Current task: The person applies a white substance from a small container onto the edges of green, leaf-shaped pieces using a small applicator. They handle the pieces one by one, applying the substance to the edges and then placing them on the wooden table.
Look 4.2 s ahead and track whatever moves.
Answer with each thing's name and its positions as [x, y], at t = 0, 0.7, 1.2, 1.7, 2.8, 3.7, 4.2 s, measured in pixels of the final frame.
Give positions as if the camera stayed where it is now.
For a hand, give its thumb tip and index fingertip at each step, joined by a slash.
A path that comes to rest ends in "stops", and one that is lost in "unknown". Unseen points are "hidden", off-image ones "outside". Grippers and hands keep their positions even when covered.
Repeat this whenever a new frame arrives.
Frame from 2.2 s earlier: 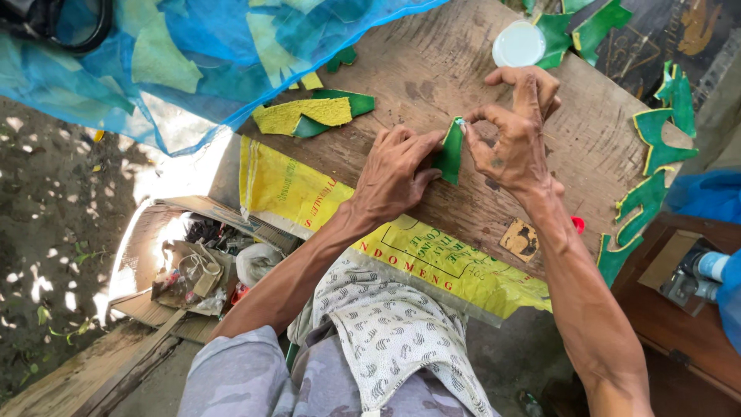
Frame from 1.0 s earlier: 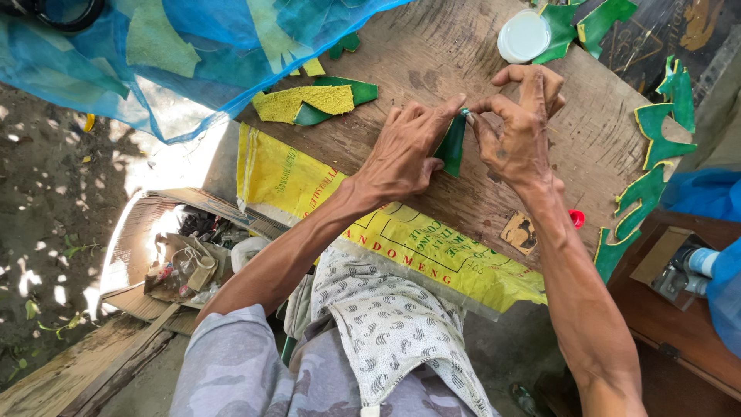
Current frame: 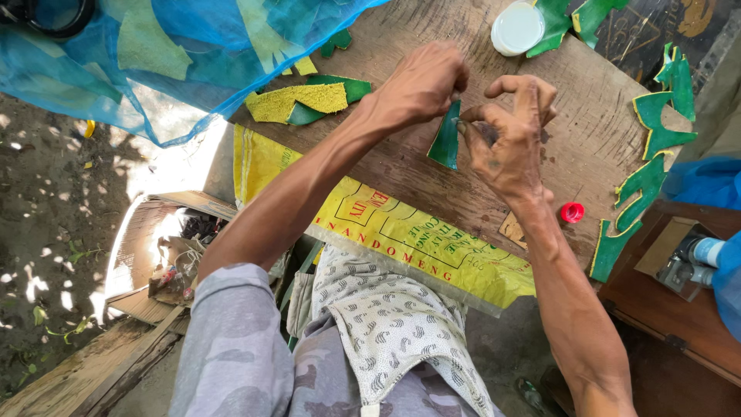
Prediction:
small white-blue sponge applicator: [460, 120] [452, 112] [454, 112] [457, 113] [442, 170] [455, 109] [448, 151]
left hand: [447, 91]/[454, 90] [447, 90]/[455, 86] [444, 86]/[451, 90] [445, 89]/[457, 90] [436, 126]/[474, 86] [426, 169]/[433, 125] [426, 166]/[428, 124]
right hand: [460, 125]/[465, 124] [454, 116]/[465, 116] [450, 121]/[462, 124] [460, 119]/[469, 116] [467, 173]/[447, 175] [456, 113]/[465, 113] [453, 159]/[456, 160]

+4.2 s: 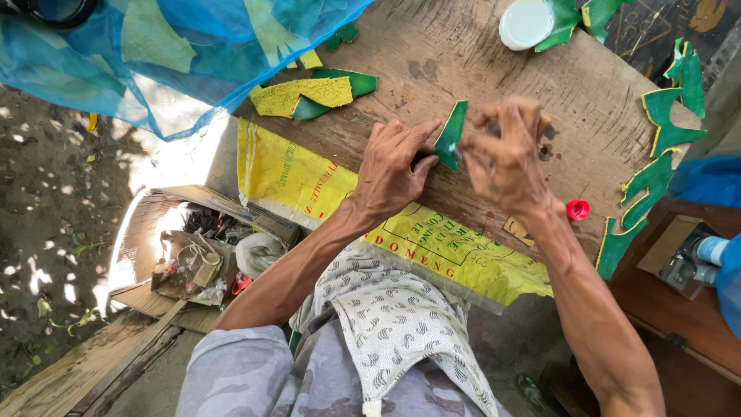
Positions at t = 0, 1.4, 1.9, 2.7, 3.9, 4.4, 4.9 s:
small white-blue sponge applicator: [456, 147] [472, 126] [497, 94] [577, 199] [675, 187] [674, 182] [668, 187]
short tapered green piece: [449, 138] [486, 141] [503, 149] [588, 173] outside outside outside
left hand: [434, 163]/[437, 120] [468, 186]/[443, 114] [456, 175]/[441, 111] [456, 189]/[480, 122] [646, 104]/[692, 106] [600, 103]/[610, 111] [603, 90]/[603, 103]
right hand: [461, 156]/[464, 156] [478, 133]/[484, 127] [505, 102]/[509, 101] [578, 207]/[587, 208] [668, 195]/[684, 192] [667, 192]/[679, 188] [663, 196]/[675, 192]

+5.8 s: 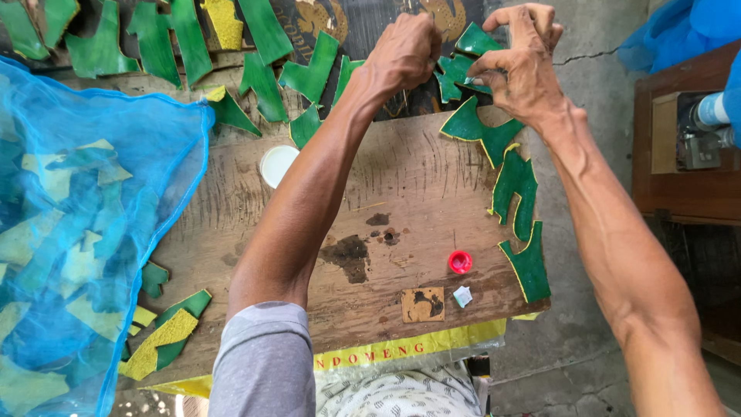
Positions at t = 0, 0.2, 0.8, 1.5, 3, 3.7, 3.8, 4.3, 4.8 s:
small white-blue sponge applicator: [469, 80] [505, 90] [458, 70] [443, 103] [321, 110] [161, 195] [192, 175] [239, 167] [256, 177]
blue mesh net: [88, 220] [88, 220] [88, 220] [88, 220] [88, 220] [88, 220] [88, 220] [97, 274] [110, 266]
bunch of green and yellow pieces: hidden hidden hidden hidden hidden hidden hidden [89, 255] [135, 207]
overlapping yellow and green strip pair: [166, 335] [166, 335] [166, 335] [166, 335] [166, 335] [166, 335] [169, 337] outside outside
right hand: [486, 83]/[477, 83] [513, 86]/[506, 96] [468, 74]/[469, 71] [456, 100]/[454, 99] [330, 102]/[328, 97] [164, 195]/[164, 186] [196, 179]/[194, 169] [247, 169]/[237, 161] [265, 178]/[258, 170]

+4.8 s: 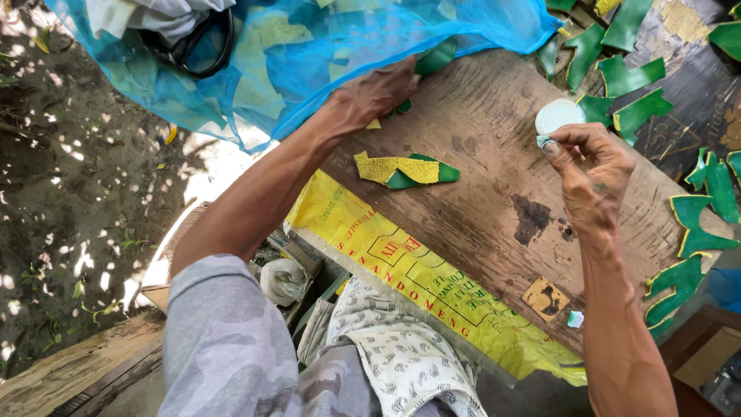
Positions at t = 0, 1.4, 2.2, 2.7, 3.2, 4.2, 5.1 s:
small white-blue sponge applicator: [543, 140] [589, 161] [480, 249] [510, 248] [564, 114] [561, 102] [508, 170]
long green piece with notched edge: hidden [448, 137] [477, 201] [482, 202] [480, 197] [478, 192] [480, 199]
blue mesh net: [295, 52] [310, 72] stops
bunch of green and yellow pieces: [428, 58] [430, 108] [408, 124] stops
left hand: [417, 72]/[409, 42] [411, 139]/[424, 132] [486, 156]/[492, 160] [497, 155]/[501, 152] [450, 207]/[465, 182] [455, 206]/[468, 184] [455, 213]/[470, 188]
right hand: [545, 147]/[555, 139] [589, 167]/[597, 165] [499, 242]/[495, 239] [510, 246]/[513, 240] [567, 123]/[575, 117] [568, 113]/[571, 111] [506, 177]/[513, 177]

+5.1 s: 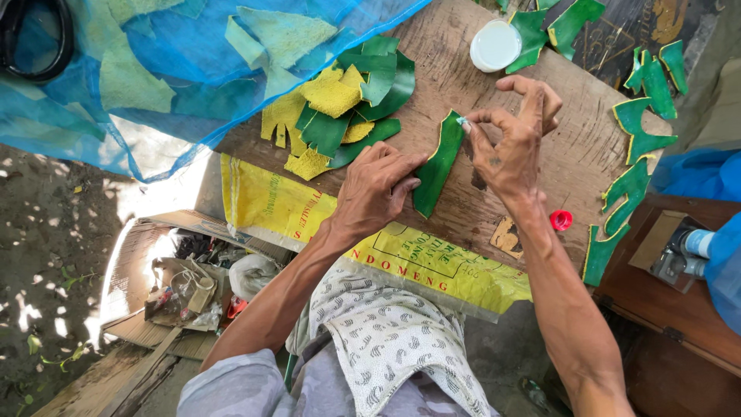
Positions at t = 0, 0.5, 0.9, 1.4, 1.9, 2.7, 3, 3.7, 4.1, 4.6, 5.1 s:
small white-blue sponge applicator: [462, 122] [457, 128] [440, 160] [438, 168] [450, 123] [450, 112] [443, 121] [428, 213] [465, 130] [420, 189] [417, 167]
left hand: [415, 184]/[426, 154] [411, 183]/[420, 140] [411, 181]/[419, 139] [409, 182]/[418, 139] [409, 185]/[417, 142] [409, 183]/[417, 140] [408, 182]/[417, 139] [410, 164]/[425, 135] [439, 101]/[435, 89] [438, 106]/[434, 98] [442, 106]/[436, 88]
right hand: [462, 130]/[469, 129] [456, 134]/[466, 140] [445, 171]/[451, 169] [448, 173]/[453, 170] [456, 124]/[464, 128] [454, 117]/[461, 116] [444, 129]/[453, 127] [436, 207]/[441, 203] [461, 136]/[472, 132] [428, 189]/[433, 187] [423, 175]/[429, 167]

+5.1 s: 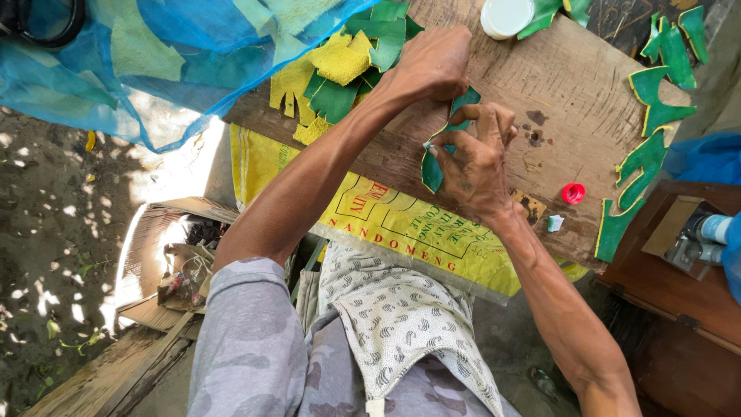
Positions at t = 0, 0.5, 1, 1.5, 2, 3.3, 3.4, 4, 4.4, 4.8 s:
small white-blue sponge applicator: [427, 146] [439, 187] [488, 118] [466, 137] [443, 156] [466, 186] [526, 155] [468, 127] [485, 94] [469, 120]
long green piece with notched edge: [447, 137] [449, 139] [451, 142] [448, 144] [448, 144] [447, 145] [448, 154] stops
left hand: [453, 83]/[448, 64] [450, 80]/[444, 70] [449, 80]/[443, 79] [448, 77]/[442, 79] [448, 77]/[443, 81] [447, 81]/[452, 78] [453, 104]/[462, 72] [440, 195]/[438, 143] stops
right hand: [433, 154]/[439, 145] [438, 190]/[440, 182] [482, 128]/[490, 127] [450, 175]/[457, 179] [447, 160]/[456, 163] [476, 193]/[480, 191] [519, 161]/[527, 157] [470, 126]/[478, 129] [480, 102]/[488, 106] [479, 115]/[488, 119]

